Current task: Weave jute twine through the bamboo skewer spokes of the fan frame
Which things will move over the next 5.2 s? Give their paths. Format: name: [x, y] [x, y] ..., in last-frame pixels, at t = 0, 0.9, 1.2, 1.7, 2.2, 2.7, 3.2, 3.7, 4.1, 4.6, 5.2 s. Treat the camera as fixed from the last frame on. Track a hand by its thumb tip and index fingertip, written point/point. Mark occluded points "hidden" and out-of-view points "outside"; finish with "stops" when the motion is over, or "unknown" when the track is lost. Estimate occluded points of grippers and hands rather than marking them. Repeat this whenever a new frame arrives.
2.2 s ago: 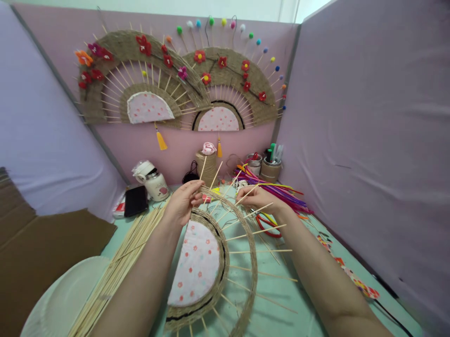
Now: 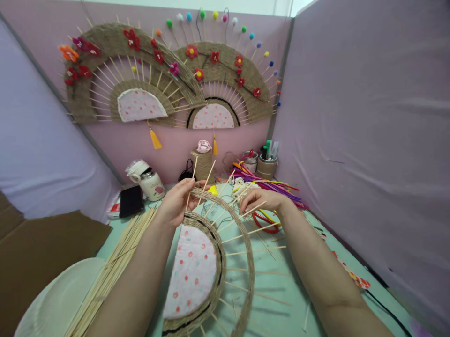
semicircular skewer fan frame with dotted center: [214, 271] [210, 268] [209, 267] [206, 262] [205, 258] [205, 257] [212, 207] [211, 200] [209, 199] [199, 198] [197, 192]
left hand: [196, 180]/[194, 184] [184, 179]/[185, 185] [182, 179]/[183, 184] [171, 175]/[172, 180] [167, 174]/[168, 180] [167, 174]/[168, 180] [193, 186]/[199, 185] [195, 187]/[197, 181] [191, 187]/[192, 180] [182, 186]/[182, 179] [177, 181]/[179, 176]
right hand: [246, 213]/[241, 214] [245, 197]/[243, 197] [252, 187]/[252, 186] [244, 198]/[244, 198] [234, 222]/[229, 220] [234, 213]/[226, 216] [239, 187]/[234, 188] [244, 176]/[242, 177] [250, 181]/[246, 176] [254, 178]/[251, 174] [245, 185]/[242, 180]

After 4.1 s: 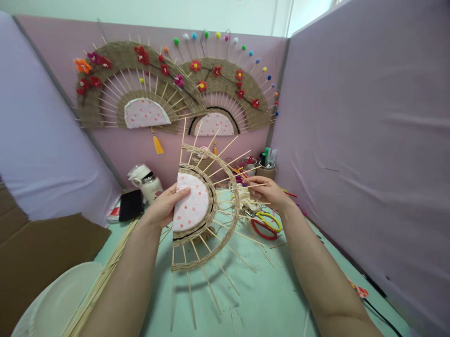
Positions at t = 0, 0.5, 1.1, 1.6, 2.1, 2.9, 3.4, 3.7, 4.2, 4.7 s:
semicircular skewer fan frame with dotted center: [208, 204] [199, 202] [197, 197] [196, 192] [191, 190] [187, 186] [187, 183] [185, 183] [170, 173] [167, 169]
left hand: [192, 192]/[193, 185] [183, 191]/[183, 184] [179, 186]/[180, 181] [177, 183]/[178, 178] [171, 182]/[173, 176] [165, 178]/[164, 174] [164, 176]/[163, 171] [162, 175]/[161, 170] [149, 173]/[142, 166] [144, 172]/[138, 165]
right hand: [248, 187]/[245, 182] [253, 184]/[249, 180] [243, 190]/[241, 186] [239, 191]/[237, 188] [244, 191]/[239, 188] [242, 189]/[241, 186] [233, 197]/[230, 194] [234, 195]/[232, 192] [242, 185]/[240, 185] [238, 189]/[235, 190]

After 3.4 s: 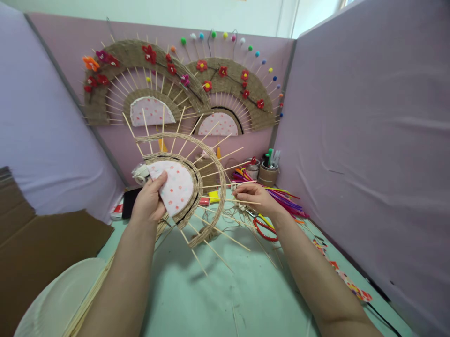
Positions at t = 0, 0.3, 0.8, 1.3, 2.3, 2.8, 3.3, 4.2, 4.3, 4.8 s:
semicircular skewer fan frame with dotted center: [191, 182] [190, 182] [175, 171] [172, 168] [164, 162] [148, 161] [153, 161] [173, 165] [175, 165] [189, 162]
left hand: [169, 174]/[168, 169] [167, 174]/[166, 169] [154, 171]/[147, 164] [149, 170]/[143, 163] [147, 172]/[139, 166] [133, 172]/[123, 167] [138, 174]/[132, 167] unknown
right hand: [237, 197]/[234, 194] [238, 195]/[235, 192] [246, 185]/[244, 185] [243, 189]/[238, 191] [235, 193]/[231, 195] [233, 191]/[230, 192] [228, 199]/[226, 201] [218, 210]/[208, 208] [220, 209]/[209, 206] [228, 199]/[221, 200]

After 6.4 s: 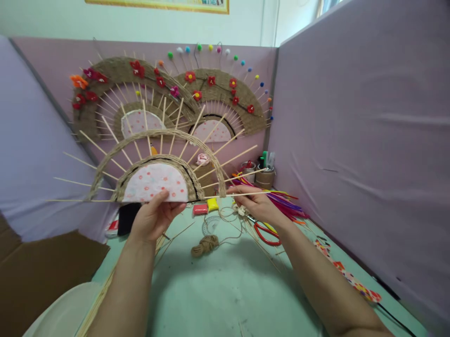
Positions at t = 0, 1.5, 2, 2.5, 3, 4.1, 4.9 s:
semicircular skewer fan frame with dotted center: [160, 166] [159, 166] [164, 167] [155, 173] [150, 176] [149, 169] [142, 167]
left hand: [170, 193]/[169, 190] [175, 189]/[172, 187] [181, 190]/[179, 188] [190, 191]/[196, 185] [192, 194]/[203, 184] [188, 201]/[205, 197] [182, 202]/[193, 205]
right hand: [235, 196]/[226, 194] [224, 217]/[220, 220] [235, 191]/[222, 192] [228, 193]/[225, 196] [223, 198]/[221, 200] [229, 196]/[236, 204] [246, 199]/[241, 205]

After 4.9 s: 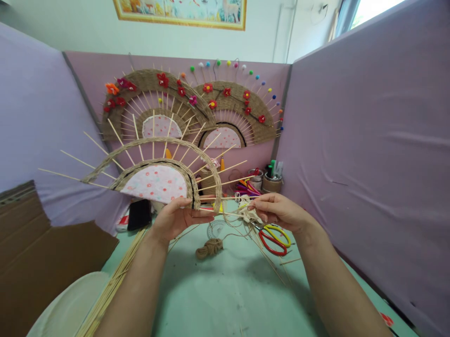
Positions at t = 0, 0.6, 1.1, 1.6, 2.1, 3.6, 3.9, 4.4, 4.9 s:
semicircular skewer fan frame with dotted center: [162, 167] [165, 166] [180, 170] [195, 177] [201, 179] [186, 175] [194, 176] [191, 175] [183, 173]
bundle of jute twine: [210, 249] [210, 249] [210, 249] [210, 249] [210, 249] [210, 249] [210, 249] [214, 247] [231, 249]
left hand: [193, 202]/[204, 206] [193, 205]/[201, 208] [204, 209]/[221, 205] [214, 215]/[236, 207] [219, 217]/[235, 199] [208, 206]/[222, 187] [213, 210]/[229, 191] [205, 208]/[224, 188] [201, 209]/[219, 186]
right hand: [254, 204]/[248, 210] [259, 200]/[256, 196] [240, 207]/[241, 207] [241, 199]/[241, 201] [236, 209]/[236, 205] [244, 197]/[241, 192] [240, 202]/[236, 196] [218, 238]/[215, 232] [227, 209]/[222, 208]

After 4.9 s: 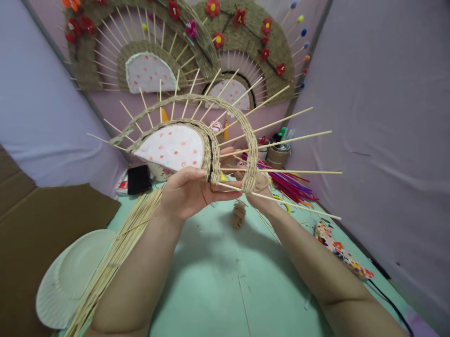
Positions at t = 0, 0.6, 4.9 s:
bundle of jute twine: [238, 214] [266, 226] hidden
left hand: [204, 173]/[224, 148] [200, 169]/[218, 142] [209, 182]/[238, 180]
right hand: [232, 175]/[226, 175] [254, 198]/[245, 188] [231, 160]/[225, 153]

